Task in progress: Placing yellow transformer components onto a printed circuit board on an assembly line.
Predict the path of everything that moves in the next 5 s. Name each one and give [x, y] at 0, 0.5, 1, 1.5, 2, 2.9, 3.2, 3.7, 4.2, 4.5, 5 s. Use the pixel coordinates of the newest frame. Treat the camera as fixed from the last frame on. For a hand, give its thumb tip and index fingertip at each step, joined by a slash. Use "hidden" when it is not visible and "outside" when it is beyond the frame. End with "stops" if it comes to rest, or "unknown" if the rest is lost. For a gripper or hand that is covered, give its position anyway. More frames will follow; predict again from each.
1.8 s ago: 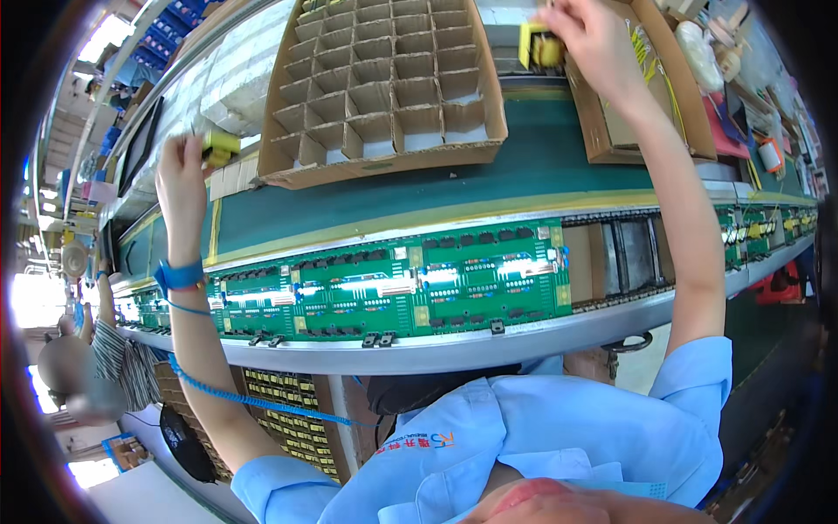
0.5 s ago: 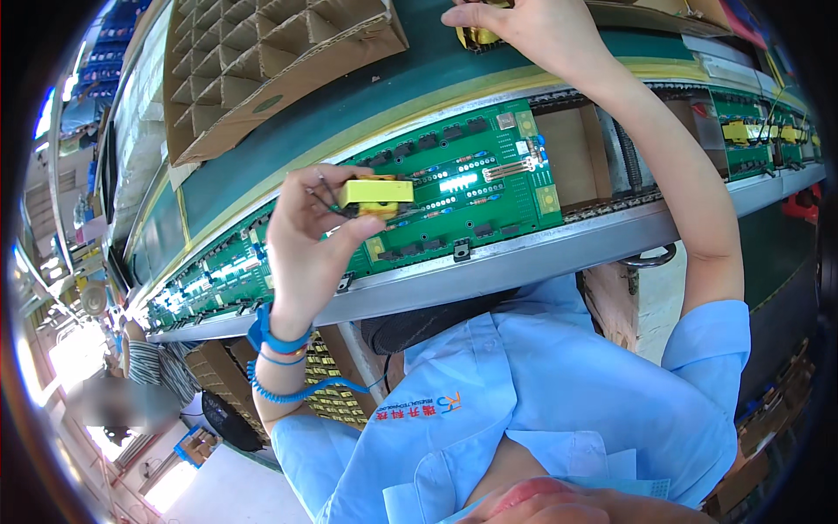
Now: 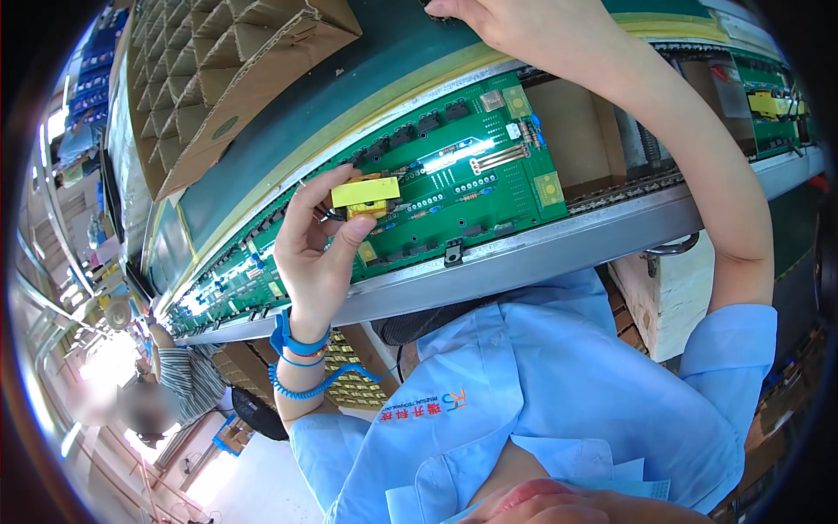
yellow transformer: [365, 196] [393, 198] [421, 189] [422, 190] [430, 190] [481, 175] [486, 175] [486, 169] [491, 176] [492, 165] [464, 184]
yellow transformer: hidden hidden hidden hidden hidden [560, 109] [547, 131] [525, 147] [523, 164] [522, 153] [532, 159]
left hand: [371, 220]/[343, 165] [388, 224]/[370, 168] [403, 216]/[414, 158] [404, 218]/[403, 163] [403, 211]/[418, 155] [470, 206]/[476, 92] [469, 208]/[479, 98] [466, 204]/[477, 95] [466, 202]/[485, 92] [465, 195]/[469, 77] [134, 19]/[135, 18]
right hand: [445, 12]/outside [445, 4]/outside outside outside outside [589, 127]/[559, 68] [582, 146]/[542, 95] [565, 158]/[510, 128] [555, 170]/[518, 144] [555, 165]/[511, 128] unknown

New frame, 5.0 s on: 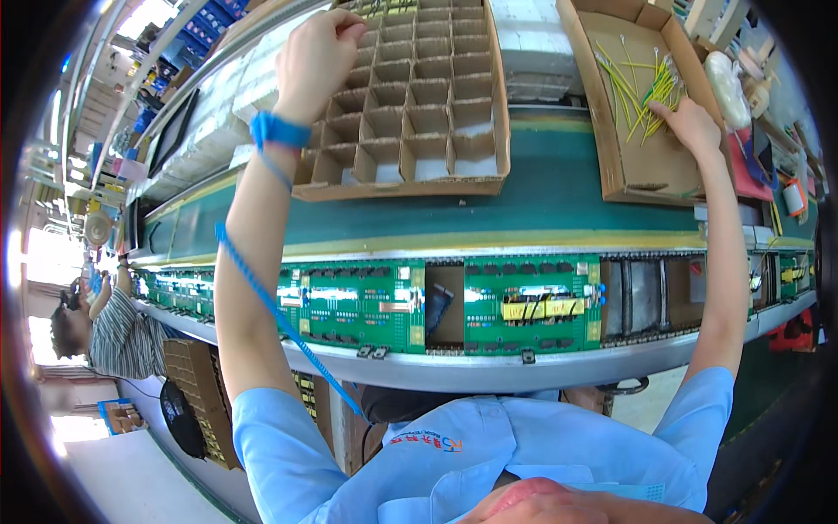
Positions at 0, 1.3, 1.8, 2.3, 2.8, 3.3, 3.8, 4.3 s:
yellow transformer: hidden [329, 33] [318, 13] [456, 245] [468, 281] [483, 292] [500, 297] [498, 300]
yellow-green wire with ring terminal: hidden [628, 221] [601, 256] [587, 249] [610, 240] stops
left hand: [357, 27]/[353, 26] [334, 22]/[328, 1] [313, 17]/outside [395, 250]/[395, 201] [441, 297]/[441, 258] [443, 314]/[458, 278] [456, 311]/[483, 278] [459, 315]/[488, 286]
right hand: [654, 108]/[677, 111] [625, 239]/[620, 229] [596, 271]/[597, 262] [592, 279]/[596, 261] [560, 322]/[545, 299] [561, 324]/[550, 296] [563, 320]/[550, 291] [566, 318]/[553, 290]

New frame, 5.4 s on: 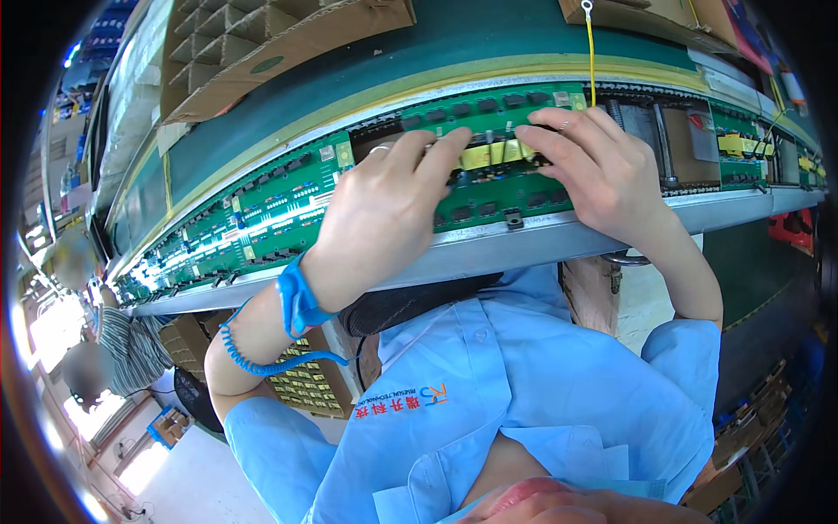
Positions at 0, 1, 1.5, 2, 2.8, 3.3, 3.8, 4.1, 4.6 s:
yellow transformer: [452, 162] [697, 181] stops
green circuit board: [501, 153] [678, 134] [746, 128] [744, 150] stops
green circuit board: [288, 203] [298, 211] [317, 206] [335, 210] stops
left hand: [426, 190]/[454, 134] [283, 237]/[253, 213] [299, 239]/[263, 206] [357, 324]/[346, 312] [349, 287]/[341, 289] [395, 334]/[387, 334] [334, 326]/[331, 320] [250, 290]/[246, 281] [175, 187]/[170, 181]
right hand: [547, 167]/[527, 133] [717, 156]/[714, 125] [760, 134]/[759, 115] [798, 200]/[799, 179] [522, 283]/[525, 268] [534, 261]/[539, 255] [532, 283]/[531, 271] [582, 257]/[578, 246] [519, 168]/[503, 157]

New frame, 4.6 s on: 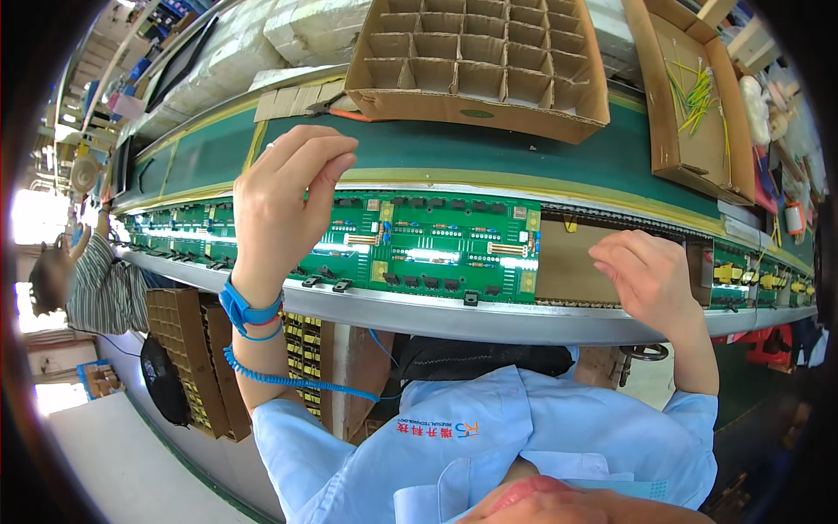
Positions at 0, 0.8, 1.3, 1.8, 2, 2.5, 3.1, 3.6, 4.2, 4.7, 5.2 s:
yellow transformer: hidden hidden hidden hidden hidden hidden hidden hidden hidden [308, 132] [264, 126]
yellow transformer: hidden hidden hidden hidden hidden hidden hidden hidden hidden outside [606, 128]
left hand: [342, 154]/[345, 145] [433, 379]/[433, 360] [434, 340]/[434, 342] [432, 344]/[439, 336] [436, 373]/[437, 368] [397, 70]/[393, 60] outside outside outside [290, 105]/[284, 106] [270, 137]/[261, 110]
right hand: [604, 263]/[601, 253] [543, 373]/[536, 358] [553, 343]/[553, 341] [552, 346]/[553, 344] [557, 363]/[560, 358] [667, 189]/[673, 180] outside outside outside outside [617, 107]/[625, 105]

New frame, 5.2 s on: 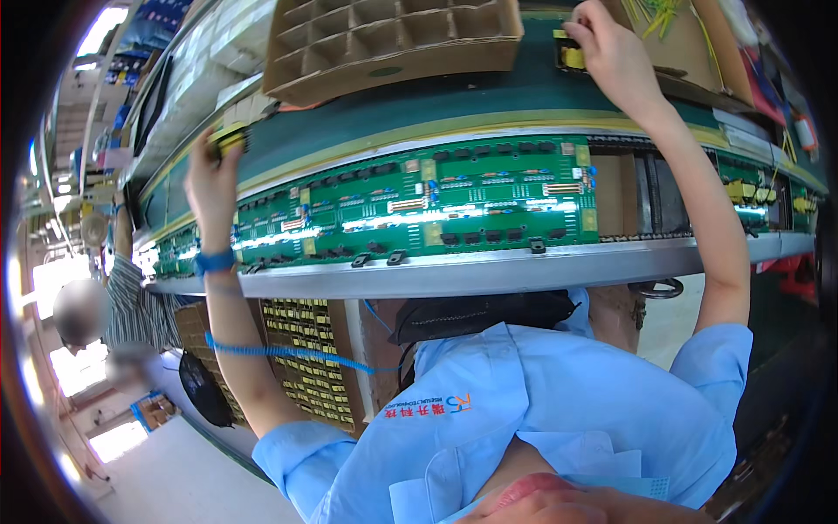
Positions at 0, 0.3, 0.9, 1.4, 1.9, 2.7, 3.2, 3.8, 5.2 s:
green circuit board: [511, 194] [511, 194] [511, 194] [511, 194] [511, 194] [533, 191] [525, 189] [525, 189] [538, 192]
yellow transformer: [227, 143] [393, 188] [454, 191] [491, 194] [503, 197] [534, 192] [541, 191] [540, 192] [521, 182]
yellow transformer: [570, 51] [579, 65] hidden hidden hidden [592, 171] [599, 168] [574, 185] [554, 184]
left hand: [235, 151]/[220, 130] [389, 212]/[378, 153] [448, 210]/[453, 163] [465, 212]/[494, 166] [477, 215]/[507, 176] [504, 223]/[534, 136] [514, 224]/[540, 139] [516, 220]/[542, 139] [512, 204]/[526, 132]
right hand: [576, 26]/[584, 22] [577, 61]/[572, 31] [580, 73]/[570, 43] [580, 71]/[566, 41] [575, 69]/[568, 43] [605, 185]/[589, 146] [606, 179]/[595, 141] [595, 200]/[561, 165] [569, 197]/[553, 169]

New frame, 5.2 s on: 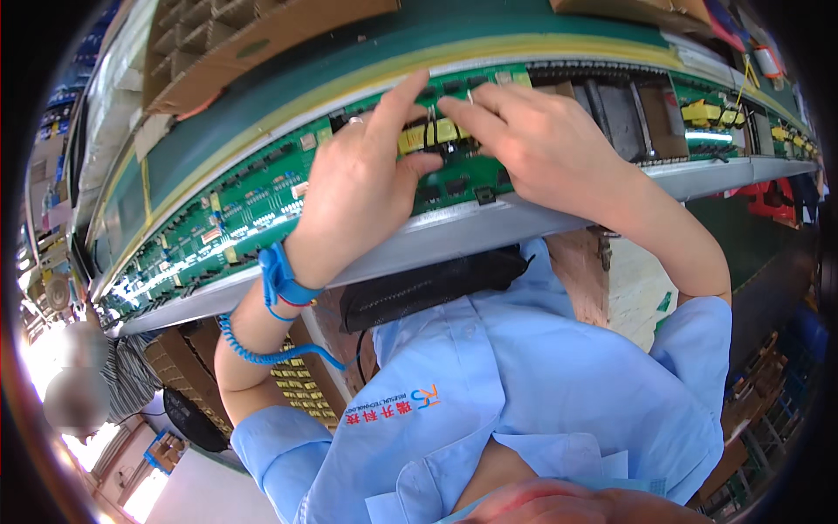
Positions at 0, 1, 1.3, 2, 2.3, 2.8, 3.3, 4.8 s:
green circuit board: [452, 141] [487, 139] stops
yellow transformer: [426, 135] [475, 135] stops
yellow transformer: [466, 128] [531, 126] stops
yellow transformer: hidden hidden hidden outside outside hidden [363, 138] [425, 147]
yellow-green wire with ring terminal: hidden hidden hidden outside [598, 41] [559, 84] [580, 89] [550, 55]
right hand: [490, 141]/[463, 112] outside outside outside [595, 74]/[592, 70] [563, 103]/[572, 97] [568, 113]/[575, 98] [543, 160]/[534, 109]

